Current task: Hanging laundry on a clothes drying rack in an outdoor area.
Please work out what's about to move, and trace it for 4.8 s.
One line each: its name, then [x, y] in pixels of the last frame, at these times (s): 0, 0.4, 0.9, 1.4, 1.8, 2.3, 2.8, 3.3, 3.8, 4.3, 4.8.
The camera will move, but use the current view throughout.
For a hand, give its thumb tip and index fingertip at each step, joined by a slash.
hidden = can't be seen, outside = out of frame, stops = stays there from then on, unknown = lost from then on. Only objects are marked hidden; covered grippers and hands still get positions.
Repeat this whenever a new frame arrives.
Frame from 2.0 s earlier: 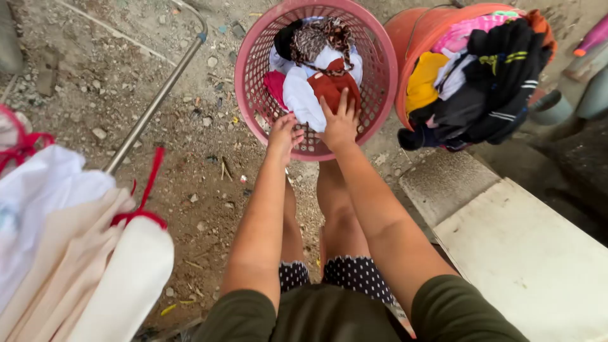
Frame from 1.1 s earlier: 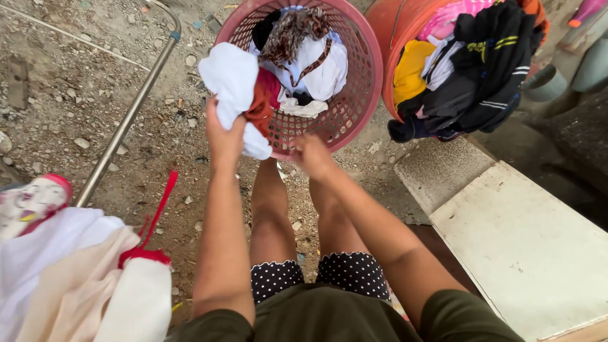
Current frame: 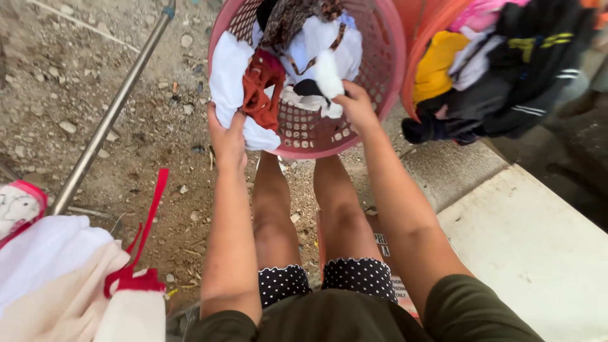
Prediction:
white garment: [229, 81] [228, 87] [231, 86] [227, 82] [228, 98] [230, 106] [226, 97] [229, 88] [224, 88] [298, 73] [295, 66]
rust-red garment: [261, 92] [260, 103] [261, 98] [263, 92] [273, 113] [285, 121] [276, 114] [258, 96] [244, 104] [307, 110] [292, 114]
pink underwear with white trim: [271, 65] [271, 65] [271, 65] [271, 65] [271, 65] [271, 65] [271, 65] [270, 59] [308, 54] [321, 96] [323, 88]
bunch of white and black socks: [318, 87] [294, 94] [292, 78] [315, 89] [464, 103] [494, 78] [497, 93] stops
left hand: [242, 113]/[220, 95] [244, 119]/[217, 106] [249, 123]/[224, 104] [243, 111]/[219, 101] [242, 120]/[215, 111] [247, 124]/[217, 119] [242, 128]/[218, 114] [245, 124]/[223, 109] [239, 121]/[217, 106] [306, 107]/[284, 87] [290, 97]/[278, 73]
right hand: [333, 98]/[330, 87] [301, 114]/[298, 98] [291, 92]/[307, 75] [322, 103]/[319, 89] [446, 128]/[450, 104] [473, 95]/[560, 69] [428, 97]/[450, 80] [289, 72]/[295, 61] [368, 52]/[368, 45] [361, 79]/[358, 73] [303, 105]/[312, 86]

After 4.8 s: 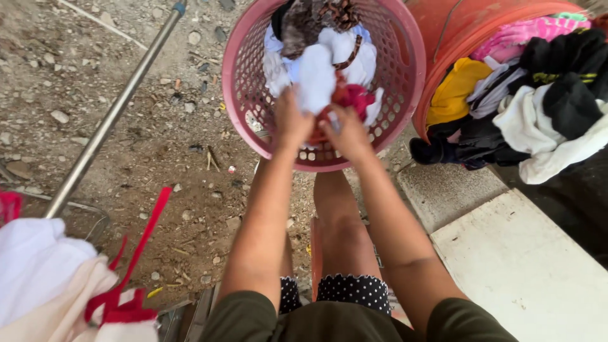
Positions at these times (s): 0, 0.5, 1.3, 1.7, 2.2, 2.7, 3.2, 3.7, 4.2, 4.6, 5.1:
rust-red garment: [321, 128] [247, 153] stops
pink underwear with white trim: [357, 101] [336, 117] [277, 157] stops
leopard-print underwear: [313, 23] [305, 41] [325, 124] [306, 125] [323, 147] [340, 148] [361, 202] outside outside outside outside
black sock: [279, 19] [279, 19] [303, 40] [266, 75] [281, 125] [504, 134] [395, 108] stops
left hand: [307, 112]/[295, 85] [304, 75]/[300, 69] [305, 59]/[300, 49] [260, 92]/[257, 82] [297, 136]/[301, 127] [509, 135]/[518, 128] [371, 136]/[368, 129] [324, 320]/[313, 278] outside outside outside/[169, 340]
right hand: [323, 120]/[334, 100] [327, 119]/[328, 106] [328, 141]/[330, 125] [299, 159]/[292, 147] [301, 175]/[303, 147] [313, 174]/[318, 148] [320, 194]/[319, 173] [331, 307]/[320, 296] outside outside outside

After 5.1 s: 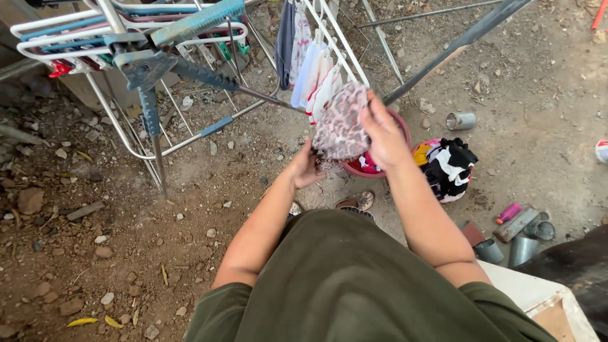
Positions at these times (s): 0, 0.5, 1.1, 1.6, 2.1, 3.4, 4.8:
leopard-print underwear: [342, 123] [318, 145] [316, 144] [303, 138] [320, 138] [321, 128] [327, 121]
white clip hanger with underwear: [334, 40] [334, 40] [334, 40] [334, 40] [334, 40] [322, 45] [350, 19]
left hand: [310, 138]/[329, 151] [319, 139]/[310, 128] [280, 132]/[282, 121] [281, 124]/[281, 116] [305, 126]/[300, 122] [316, 109]/[327, 86] [357, 137]/[351, 128]
right hand: [362, 109]/[356, 87] [356, 154]/[362, 148] [345, 149]/[358, 143] [342, 147]/[347, 134] [342, 137]/[351, 131] [348, 101]/[350, 92] [421, 120]/[424, 108]

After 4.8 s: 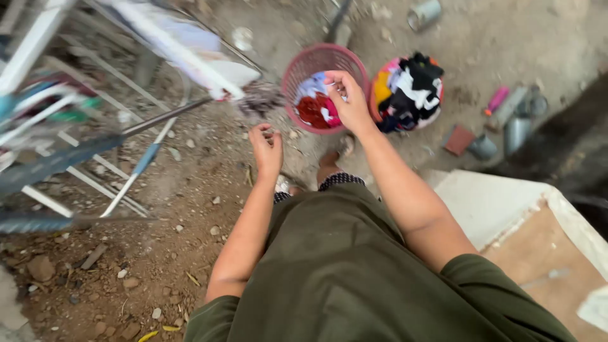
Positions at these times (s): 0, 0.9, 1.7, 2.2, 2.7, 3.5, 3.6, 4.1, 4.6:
pink underwear with white trim: [330, 112] [350, 116] [328, 100] [331, 89] [313, 119] [297, 123] [297, 128] [264, 125] [268, 140]
left hand: [276, 131]/[266, 125] [338, 119]/[335, 117] [333, 82]/[330, 81] [326, 65]/[330, 65] [289, 122]/[283, 119] [266, 137]/[257, 134] [259, 142]/[254, 140] [209, 152]/[211, 141] [226, 151]/[220, 145]
right hand: [330, 89]/[328, 75] [344, 120]/[343, 117] [340, 84]/[341, 78] [350, 64]/[351, 48] [311, 112]/[320, 113] [300, 108]/[300, 108] [299, 110]/[301, 106] [280, 98]/[278, 93] [246, 141]/[233, 136]

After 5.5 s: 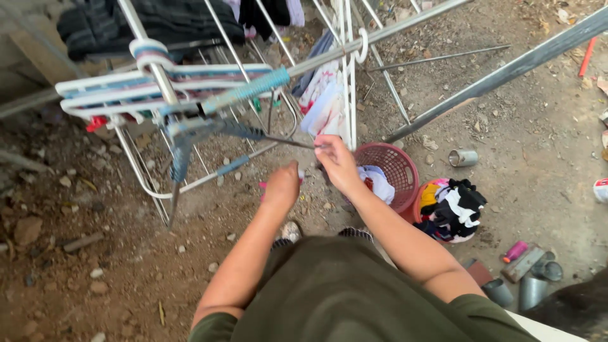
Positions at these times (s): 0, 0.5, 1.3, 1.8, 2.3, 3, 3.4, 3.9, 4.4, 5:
pink underwear with white trim: [267, 188] [253, 165] [254, 131] [261, 123] [247, 132] [300, 125] [299, 137] [301, 133] [298, 118] [317, 62]
white clip hanger with underwear: [348, 71] [352, 78] [356, 71] [357, 67] [365, 102] [366, 93] [362, 88] [361, 92] [352, 77] [333, 78]
left hand: [296, 176]/[295, 171] [291, 182]/[295, 178] [294, 186]/[296, 180] [294, 186]/[297, 179] [297, 181]/[300, 173] [288, 128]/[286, 111] [289, 117]/[282, 107] [295, 114]/[291, 106] [302, 129]/[294, 114] [297, 146]/[293, 137]
right hand: [317, 152]/[319, 137] [292, 69]/[297, 59] [323, 14]/[322, 11] [341, 19]/[338, 11] [322, 66]/[318, 61] [308, 113]/[304, 110] [304, 112]/[300, 112] [306, 115]/[301, 108] [369, 99]/[370, 93] [364, 91]/[360, 82]

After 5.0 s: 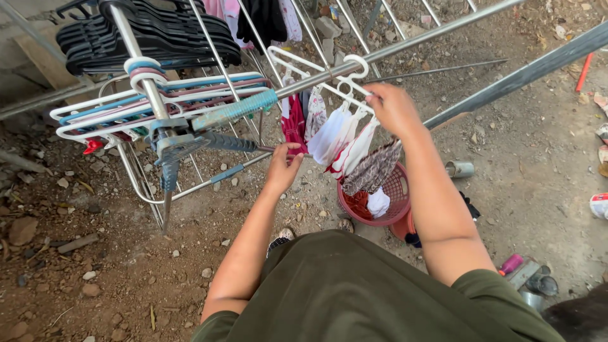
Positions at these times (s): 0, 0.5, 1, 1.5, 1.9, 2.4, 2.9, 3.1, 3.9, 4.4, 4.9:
white clip hanger with underwear: [337, 87] [334, 86] [364, 67] [381, 72] [386, 58] stops
left hand: [301, 154]/[297, 146] [303, 157]/[301, 151] [305, 160]/[304, 153] [306, 160]/[305, 153] [303, 160]/[302, 154] [307, 152]/[307, 143] [258, 18]/outside [242, 25]/outside [244, 40]/[227, 19] [256, 39]/[243, 21] [240, 26]/[231, 14]
right hand: [369, 99]/[364, 90] [375, 96]/[367, 88] [396, 84]/[396, 78] [406, 90]/[406, 84] [407, 101]/[419, 80] [361, 95]/[364, 94] outside outside outside outside outside

